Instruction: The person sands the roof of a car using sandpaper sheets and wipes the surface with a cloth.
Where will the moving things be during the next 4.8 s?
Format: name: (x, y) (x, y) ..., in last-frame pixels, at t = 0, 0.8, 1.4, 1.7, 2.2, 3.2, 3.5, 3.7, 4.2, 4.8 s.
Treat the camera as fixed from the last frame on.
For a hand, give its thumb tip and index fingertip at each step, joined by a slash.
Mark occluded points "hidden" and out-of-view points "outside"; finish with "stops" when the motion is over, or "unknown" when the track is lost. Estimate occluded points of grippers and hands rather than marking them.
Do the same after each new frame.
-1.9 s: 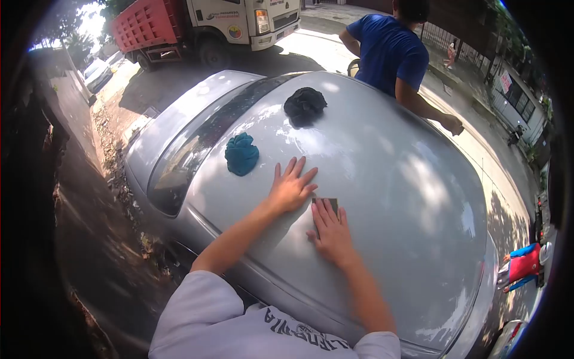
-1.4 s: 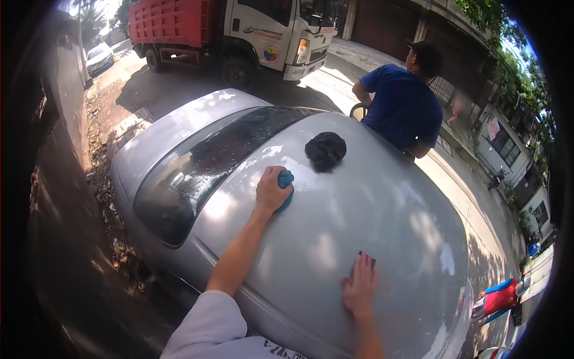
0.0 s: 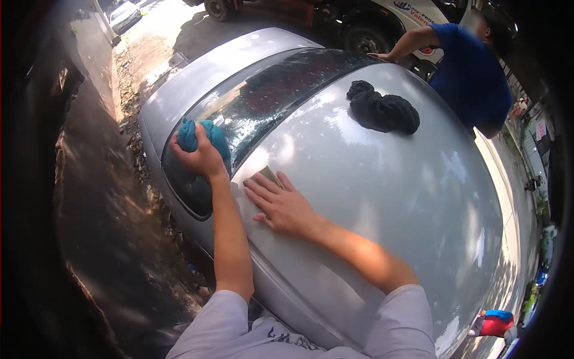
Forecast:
teal cloth: (206, 141) (234, 140) (255, 149) (247, 145) (248, 131) (198, 112) (191, 112) (200, 108) (208, 110) (222, 109)
dark sandpaper sheet with yellow back: (266, 179) (329, 190) (342, 146) (336, 119) (318, 97) (340, 74) (262, 118) (343, 94) (335, 126) (316, 173)
left hand: (196, 124)/(181, 129) (229, 122)/(210, 122) (256, 135)/(244, 129) (245, 132)/(234, 129) (248, 123)/(234, 118) (192, 99)/(180, 99) (189, 100)/(176, 99) (196, 96)/(183, 96) (205, 95)/(192, 96) (227, 93)/(213, 88)
right hand: (254, 212)/(249, 183) (296, 216)/(311, 188) (322, 168)/(326, 145) (314, 135)/(322, 115) (306, 109)/(308, 98) (318, 76)/(329, 68) (253, 150)/(251, 125) (320, 101)/(333, 88) (305, 139)/(325, 120) (276, 201)/(300, 174)

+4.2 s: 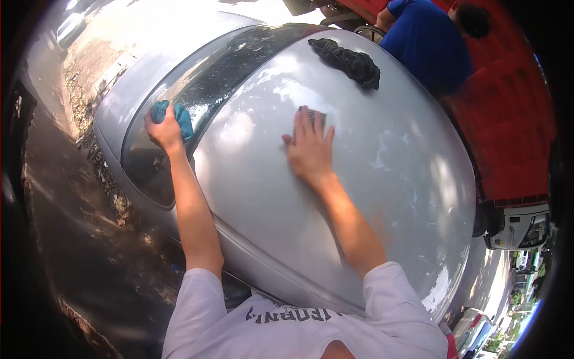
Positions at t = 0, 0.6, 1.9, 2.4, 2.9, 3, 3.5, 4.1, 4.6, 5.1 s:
teal cloth: (174, 118) (183, 112) (301, 77) stops
dark sandpaper sheet with yellow back: (314, 119) (303, 172) (440, 227) (466, 227) (425, 306) (413, 293) (405, 194) (362, 74) (399, 170) (412, 266)
left hand: (169, 104)/(155, 106) (192, 98)/(176, 94) (390, 150)/(392, 124) (357, 151)/(357, 131) (448, 249)/(454, 240) (432, 294)/(438, 288) (351, 138)/(349, 116) (339, 106)/(338, 90) (388, 140)/(386, 123) (426, 232)/(434, 224)
right hand: (285, 137)/(301, 114) (269, 207)/(288, 176) (428, 222)/(439, 217) (464, 218)/(468, 219) (413, 303)/(426, 301) (392, 295)/(411, 287) (441, 270)/(445, 272) (353, 77)/(362, 70) (443, 268)/(444, 272) (395, 264)/(411, 261)

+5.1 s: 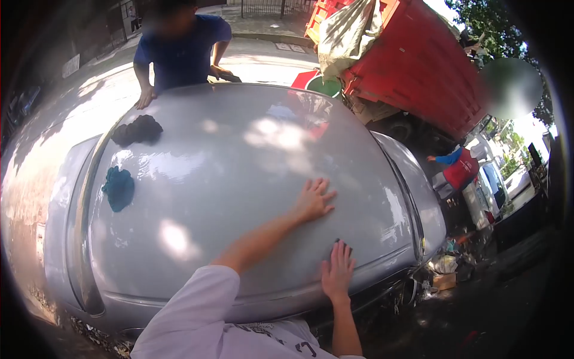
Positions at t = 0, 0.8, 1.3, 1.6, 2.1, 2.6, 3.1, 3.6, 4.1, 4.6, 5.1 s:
dark sandpaper sheet with yellow back: (343, 248) (257, 212) (237, 202) (226, 197) (227, 201) (225, 202) (226, 201) (225, 196) (224, 201) stops
left hand: (332, 207)/(335, 192) (230, 207)/(226, 190) (219, 201)/(215, 185) (206, 195)/(202, 180) (233, 213)/(232, 193) stops
right hand: (323, 262)/(337, 245) (244, 234)/(250, 209) unknown

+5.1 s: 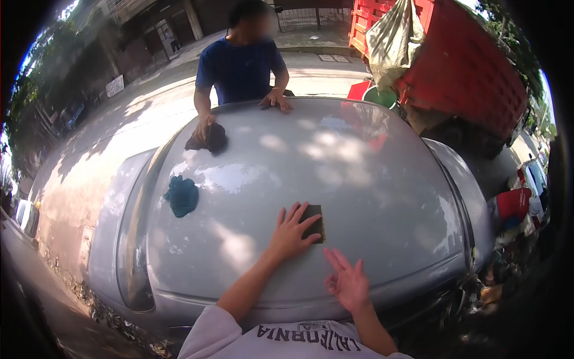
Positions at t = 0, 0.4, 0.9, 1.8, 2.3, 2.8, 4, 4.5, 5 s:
dark sandpaper sheet with yellow back: (312, 223) (338, 243) (240, 182) (301, 215) (326, 159) (222, 174) (337, 238) (336, 229) (336, 229)
left hand: (318, 236)/(318, 216) (331, 265)/(345, 243) (247, 190)/(238, 176) (311, 229)/(299, 207) (341, 166)/(330, 152) (211, 224)/(202, 210) (316, 243)/(316, 225) (331, 221)/(332, 213) (327, 230)/(339, 233)
right hand: (365, 258)/(335, 250) (355, 266)/(333, 258) (332, 272)/(327, 256) (338, 272)/(324, 257) (401, 276)/(405, 266) (425, 258)/(434, 251) (412, 259)/(421, 251) (391, 224)/(348, 211) (373, 240)/(334, 235)

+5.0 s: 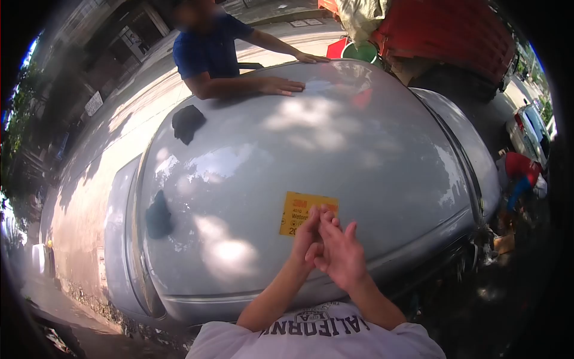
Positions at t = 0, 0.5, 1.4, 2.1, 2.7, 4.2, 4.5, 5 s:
dark sandpaper sheet with yellow back: (307, 214) (307, 214) (307, 214) (301, 214) (303, 233) (312, 244) (311, 235) (399, 202)
left hand: (309, 209)/(323, 211) (287, 204)/(308, 196) (279, 207)/(296, 202) (251, 205)/(254, 200) (287, 229)/(282, 208) (294, 239)/(294, 205) (305, 234)/(301, 223) (147, 226)/(142, 223)
right hand: (358, 218)/(317, 214) (375, 216)/(324, 214) (380, 232)/(347, 224) (301, 231)/(309, 204) (314, 250)/(310, 231) (333, 227)/(328, 222) (333, 229)/(330, 210) (402, 203)/(407, 197)

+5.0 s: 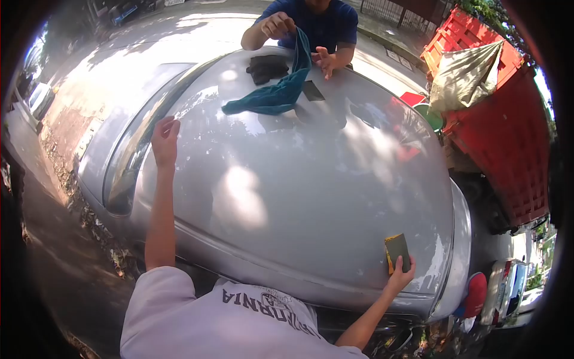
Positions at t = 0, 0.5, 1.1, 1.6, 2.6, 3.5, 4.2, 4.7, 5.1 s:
dark sandpaper sheet with yellow back: (396, 252) (396, 255) (324, 218) (312, 214) stops
left hand: (177, 123)/(172, 117) (191, 144)/(179, 134) (317, 172)/(313, 157) (284, 176)/(298, 154) (295, 177)/(301, 154) (295, 175)/(301, 154) unknown
right hand: (399, 254)/(404, 253) (402, 257)/(406, 257) (324, 197)/(335, 171) (314, 189)/(317, 164) (307, 184)/(318, 161) (310, 184)/(316, 159) (312, 185)/(316, 159) stops

